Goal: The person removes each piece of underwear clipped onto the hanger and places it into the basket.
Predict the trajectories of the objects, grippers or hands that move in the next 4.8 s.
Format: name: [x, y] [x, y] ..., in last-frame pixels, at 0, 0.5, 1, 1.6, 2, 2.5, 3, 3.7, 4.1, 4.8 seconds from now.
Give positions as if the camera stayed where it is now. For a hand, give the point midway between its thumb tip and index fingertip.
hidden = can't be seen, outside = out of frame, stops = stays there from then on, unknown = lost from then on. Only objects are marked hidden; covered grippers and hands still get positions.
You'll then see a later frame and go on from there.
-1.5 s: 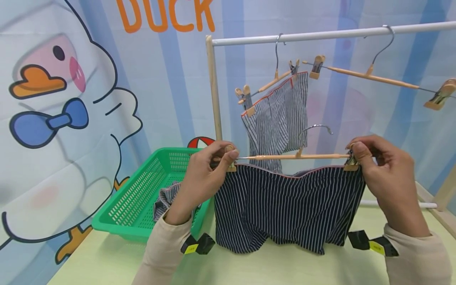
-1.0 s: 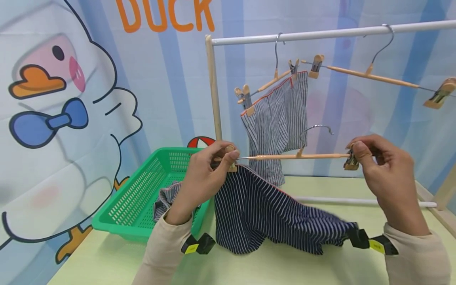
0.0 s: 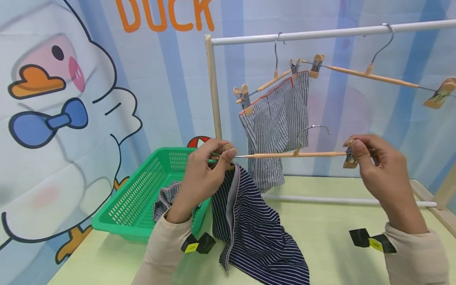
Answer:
navy striped underwear: [255, 231] [255, 231] [254, 231] [255, 232] [255, 232] [255, 232] [258, 241] [254, 250] stops

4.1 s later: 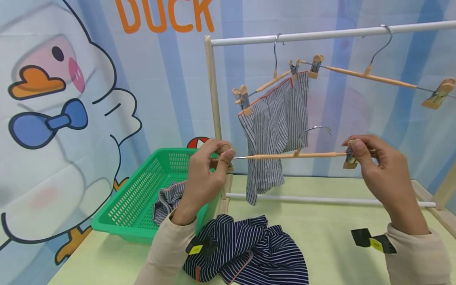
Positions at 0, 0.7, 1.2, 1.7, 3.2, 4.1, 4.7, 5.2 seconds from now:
wooden clip hanger: [296, 155] [293, 155] [292, 155] [292, 155] [292, 151] [291, 149] [295, 146] [301, 147]
left hand: [233, 152] [230, 152] [227, 151] [226, 151] [234, 154] [237, 151] [241, 154] [254, 162]
right hand: [337, 144] [334, 144] [334, 145] [336, 145] [322, 143] [296, 155] [297, 151] [298, 147]

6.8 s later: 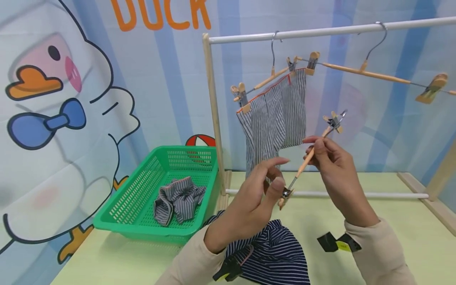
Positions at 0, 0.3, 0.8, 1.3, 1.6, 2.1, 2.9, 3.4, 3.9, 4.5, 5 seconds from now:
wooden clip hanger: [313, 151] [315, 149] [319, 141] [329, 126] [336, 115] [334, 106] [324, 99] [320, 90] [321, 85] [319, 82] [317, 80]
left hand: [282, 168] [277, 166] [277, 170] [277, 174] [276, 181] [272, 183] [269, 183] [267, 188] [269, 197] [268, 213] [271, 223]
right hand: [302, 142] [303, 140] [307, 130] [315, 117] [319, 105] [319, 95] [308, 88] [304, 82] [303, 76] [302, 73] [300, 71]

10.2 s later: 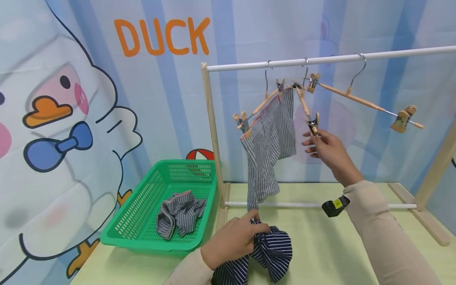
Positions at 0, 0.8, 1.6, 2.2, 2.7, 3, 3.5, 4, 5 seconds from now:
navy striped underwear: [256, 253] [236, 238] [218, 214] [197, 205] [190, 205] [187, 206] [185, 211] [183, 217] [185, 225]
grey striped underwear: [267, 144] [267, 144] [267, 144] [267, 144] [267, 144] [267, 144] [267, 144] [267, 144] [270, 161]
left hand: [257, 226] [240, 206] [220, 187] [200, 172] [193, 168] [191, 166] [189, 169] [190, 177] [194, 189]
right hand: [300, 134] [294, 136] [277, 133] [263, 128] [259, 123] [261, 121] [257, 116] [250, 112] [241, 121]

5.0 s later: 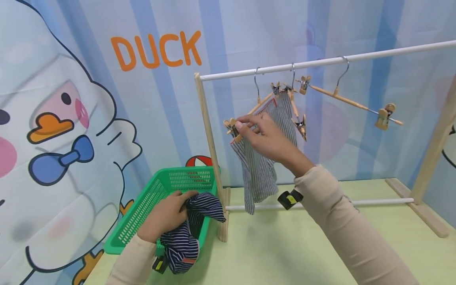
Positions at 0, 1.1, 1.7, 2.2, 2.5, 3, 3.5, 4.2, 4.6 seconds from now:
navy striped underwear: [187, 230] [191, 232] [187, 240] [185, 243] [183, 242] [185, 233] stops
left hand: [194, 194] [205, 198] [199, 215] [200, 219] [199, 228] [187, 235] [186, 219] [195, 211] [203, 210]

